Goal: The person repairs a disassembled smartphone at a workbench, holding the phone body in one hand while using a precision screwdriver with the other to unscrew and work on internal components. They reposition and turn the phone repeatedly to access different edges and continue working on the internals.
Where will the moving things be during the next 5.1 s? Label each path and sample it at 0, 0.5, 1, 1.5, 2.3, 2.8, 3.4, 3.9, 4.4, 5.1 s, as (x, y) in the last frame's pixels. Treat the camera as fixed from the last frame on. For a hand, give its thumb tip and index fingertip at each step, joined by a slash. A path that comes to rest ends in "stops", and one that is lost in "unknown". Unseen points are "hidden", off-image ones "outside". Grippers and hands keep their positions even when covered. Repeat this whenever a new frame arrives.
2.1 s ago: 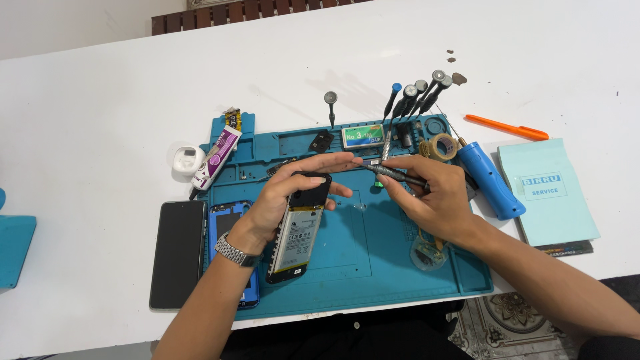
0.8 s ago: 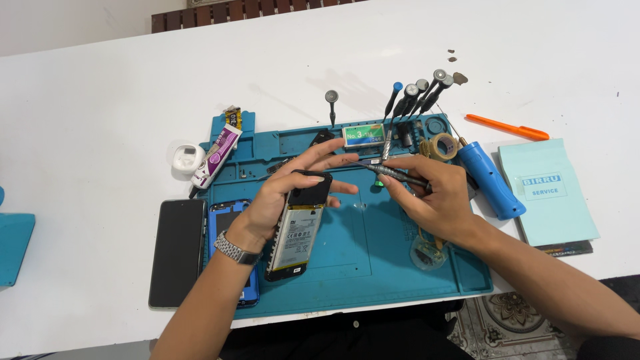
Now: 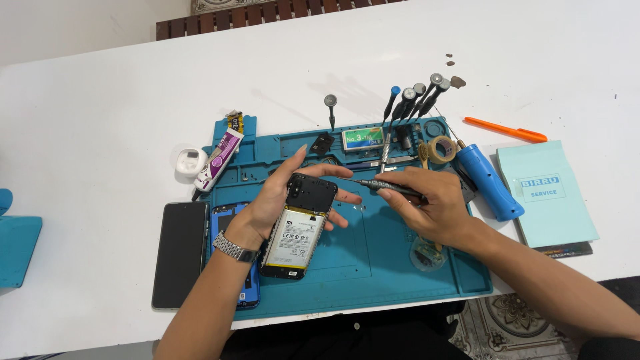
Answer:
dark gray precision screwdriver: (385, 187) (378, 203) (375, 205) (374, 204) (374, 204) (374, 203) (370, 203) stops
left hand: (300, 149)/(351, 174) (289, 143)/(345, 163) (290, 145)/(347, 160) (293, 148)/(347, 160) (295, 148)/(348, 163) (296, 150)/(350, 164) (300, 162)/(349, 161) (321, 177)/(351, 165) stops
right hand: (382, 194)/(379, 177) (372, 213)/(368, 194) (367, 217)/(364, 196) (366, 215)/(364, 196) (364, 215)/(364, 196) (365, 214)/(364, 196) (361, 215)/(363, 198) (363, 219)/(358, 192) (364, 221)/(362, 201) (358, 214)/(360, 204)

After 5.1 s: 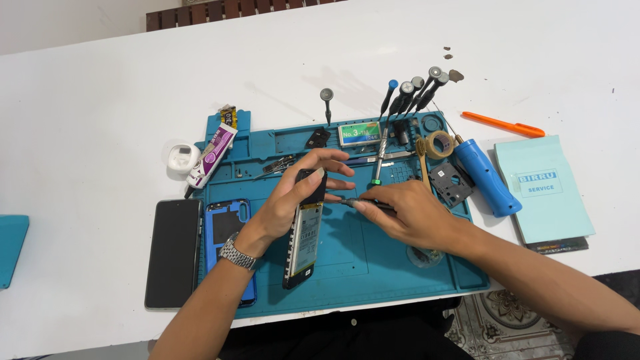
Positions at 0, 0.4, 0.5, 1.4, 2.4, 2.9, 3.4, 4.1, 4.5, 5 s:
dark gray precision screwdriver: (368, 204) (367, 205) (368, 204) (367, 204) (367, 204) (363, 208) (364, 206) (378, 188) stops
right hand: (355, 210)/(357, 199) (361, 218)/(359, 192) (359, 215)/(362, 195) (359, 217)/(361, 194) (358, 214)/(363, 203) (351, 219)/(353, 204) (352, 216)/(355, 202) (366, 196)/(365, 184) (367, 194)/(368, 184) (370, 195)/(372, 183)

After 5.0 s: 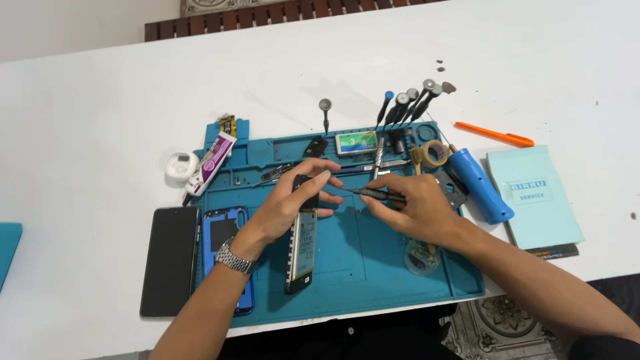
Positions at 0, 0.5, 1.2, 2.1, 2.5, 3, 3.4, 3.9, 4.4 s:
dark gray precision screwdriver: (379, 195) (373, 209) (373, 213) (372, 214) (371, 214) (372, 212) (374, 209) (370, 215) (376, 200)
left hand: (322, 177)/(338, 171) (318, 171)/(333, 168) (315, 166)/(328, 160) (321, 173)/(337, 167) (320, 173)/(337, 167) (322, 173)/(338, 167) (322, 173)/(340, 167) (320, 171)/(339, 168) (320, 170)/(335, 165)
right hand: (366, 203)/(368, 191) (363, 219)/(361, 205) (367, 226)/(361, 210) (366, 225)/(360, 210) (366, 225)/(359, 212) (366, 222)/(360, 208) (366, 220)/(362, 204) (364, 226)/(357, 214) (366, 208)/(362, 195)

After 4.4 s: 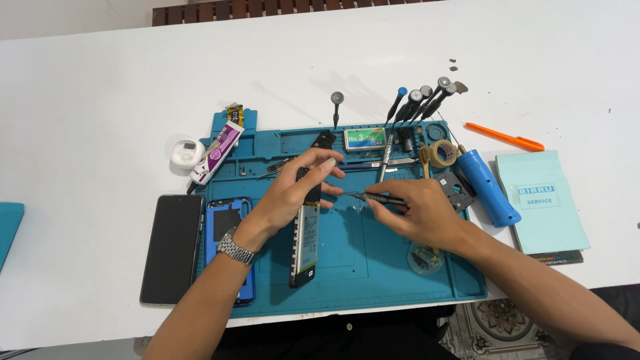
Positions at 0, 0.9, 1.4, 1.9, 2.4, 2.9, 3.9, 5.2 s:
left hand: (327, 164)/(341, 160) (334, 168)/(337, 189) (327, 161)/(324, 191) (331, 165)/(321, 197) (335, 168)/(320, 202) (333, 166)/(320, 200) (335, 167)/(322, 199) (335, 163)/(336, 195)

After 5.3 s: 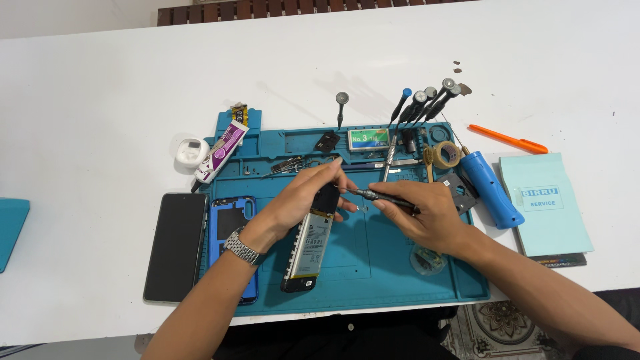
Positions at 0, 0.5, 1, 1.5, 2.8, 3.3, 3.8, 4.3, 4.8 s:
opened phone body with exposed battery: (311, 235) (317, 236) (320, 241) (320, 243) (327, 246) (334, 245) stops
dark gray precision screwdriver: (384, 198) (374, 211) (376, 213) (378, 218) (378, 216) (388, 215) (397, 219) stops
left hand: (335, 159)/(341, 194) (335, 166)/(355, 193) (341, 170)/(360, 189) (345, 183)/(353, 174) (358, 195)/(349, 189) (365, 194)/(353, 186) (368, 196)/(358, 190) stops
right hand: (376, 206)/(373, 187) (371, 224)/(362, 202) (372, 225)/(365, 204) (371, 231)/(371, 213) (372, 228)/(366, 207) (380, 229)/(386, 207) (387, 231)/(391, 212) (389, 223)/(387, 214) (385, 229)/(389, 202)

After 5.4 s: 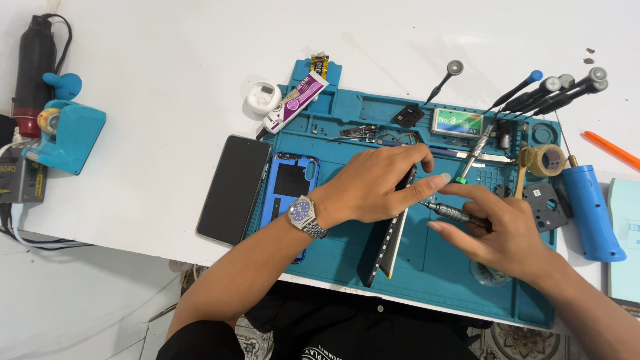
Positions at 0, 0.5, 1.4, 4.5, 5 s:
opened phone body with exposed battery: (387, 229) (387, 227) (373, 226) (358, 111) (364, 108)
dark gray precision screwdriver: (454, 214) (454, 212) (437, 221) hidden hidden
left hand: (443, 183)/(424, 176) (440, 183)/(421, 176) (417, 155)/(439, 180) (350, 93)/(369, 81) (369, 103)/(380, 86)
right hand: (439, 229)/(446, 192) (438, 219)/(443, 203) (431, 237)/(431, 205) unknown

